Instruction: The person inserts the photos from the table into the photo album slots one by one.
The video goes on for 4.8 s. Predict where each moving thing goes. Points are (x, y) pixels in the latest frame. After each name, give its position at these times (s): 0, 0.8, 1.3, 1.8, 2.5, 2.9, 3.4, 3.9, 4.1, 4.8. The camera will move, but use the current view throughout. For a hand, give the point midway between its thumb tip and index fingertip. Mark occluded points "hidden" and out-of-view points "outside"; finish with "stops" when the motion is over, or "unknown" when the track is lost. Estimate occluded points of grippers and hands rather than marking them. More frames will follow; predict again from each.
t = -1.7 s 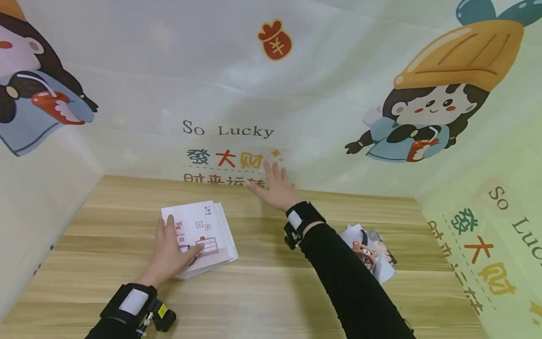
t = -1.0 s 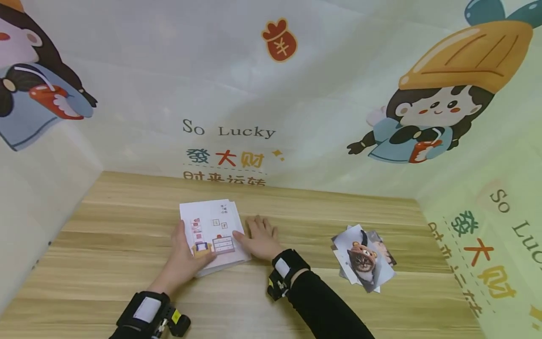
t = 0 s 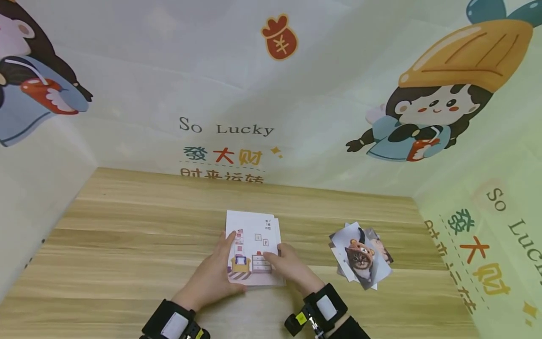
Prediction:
white photo album: (254, 248) (262, 251) (257, 248) (257, 252) (230, 251) (228, 253) stops
left hand: (237, 254) (241, 260) (251, 255) (238, 240) (181, 241) (171, 249) (181, 258) (220, 239) (231, 233) (232, 232)
right hand: (264, 244) (275, 241) (262, 231) (242, 237) (332, 226) (348, 235) (349, 238) (348, 239) (349, 239) (351, 231)

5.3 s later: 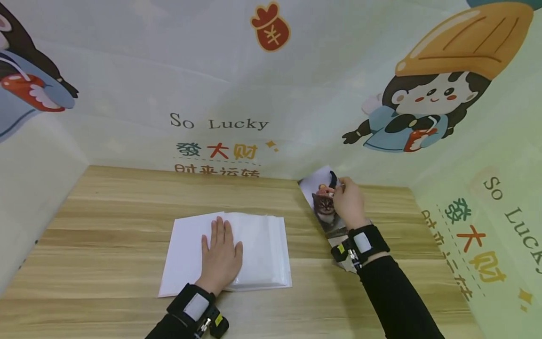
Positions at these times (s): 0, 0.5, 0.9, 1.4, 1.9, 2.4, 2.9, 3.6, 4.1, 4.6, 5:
photo of cat in orange hat: (324, 201) (278, 172) (269, 172) (264, 184) (265, 182) (266, 180) (262, 191) (265, 194) (261, 205) (261, 212) (260, 212)
right hand: (328, 183) (288, 167) (274, 174) (268, 188) (271, 188) (272, 186) (272, 193) (278, 185) (273, 194) (275, 193) (264, 181)

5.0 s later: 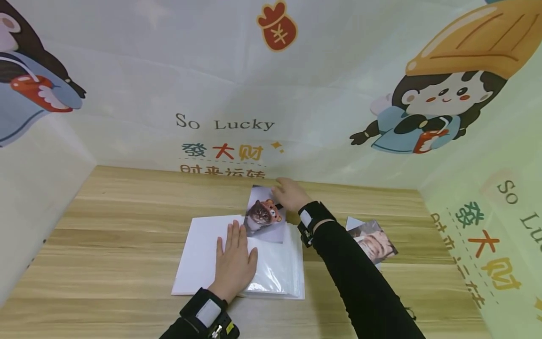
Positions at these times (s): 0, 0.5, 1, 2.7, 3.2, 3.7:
photo of cat in orange hat: (265, 214) (265, 216) (263, 224) (259, 249) stops
left hand: (244, 232) (244, 233) (244, 233) (252, 211) (253, 216) (251, 216)
right hand: (269, 182) (261, 187) (257, 194) (256, 217) (256, 221) (281, 215)

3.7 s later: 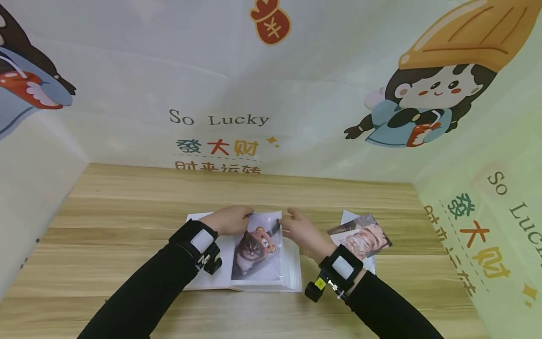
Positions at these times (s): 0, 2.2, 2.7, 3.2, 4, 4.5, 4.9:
photo of pinkish cat: (361, 238) (361, 238) (356, 239) (356, 240) (351, 224) (277, 184) (243, 182)
left hand: (247, 212) (194, 212) (219, 216) unknown
right hand: (277, 211) (325, 223) (355, 228) (358, 228) (353, 200) (293, 171) (264, 179)

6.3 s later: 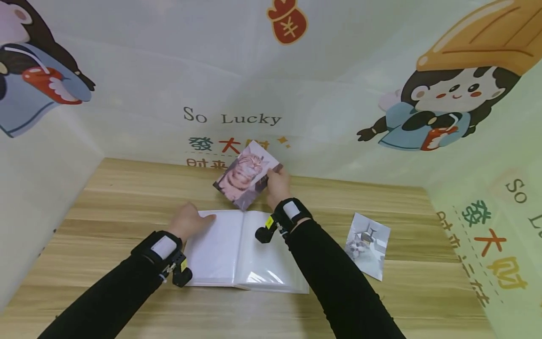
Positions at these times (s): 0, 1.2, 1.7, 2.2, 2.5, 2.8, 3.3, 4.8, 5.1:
photo of pinkish cat: (247, 176) (240, 175) (237, 176) (232, 185) (235, 186) (241, 187) (235, 192) (224, 212) (223, 217)
left hand: (205, 216) (208, 217) (210, 215) (210, 213) (207, 213) (208, 212) (207, 211) (223, 182) (228, 189)
right hand: (263, 166) (249, 181) (253, 175) (246, 182) (250, 180) (256, 177) (248, 181) (240, 204) (243, 203)

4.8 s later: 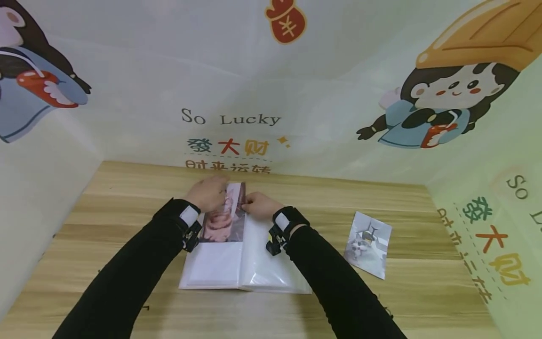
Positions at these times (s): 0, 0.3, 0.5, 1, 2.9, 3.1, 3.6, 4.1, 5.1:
photo of pinkish cat: (224, 214) (224, 218) (222, 224) (220, 237) (222, 260) stops
pale gray photo: (368, 244) (368, 244) (368, 244) (368, 244) (368, 244) (368, 245) (366, 246) (340, 228) (265, 178)
left hand: (223, 183) (227, 190) (228, 196) (228, 206) (253, 215) (257, 219) (253, 219) (253, 216) (250, 186)
right hand: (240, 206) (243, 205) (243, 202) (253, 214) (338, 200) (363, 216) (368, 217) unknown

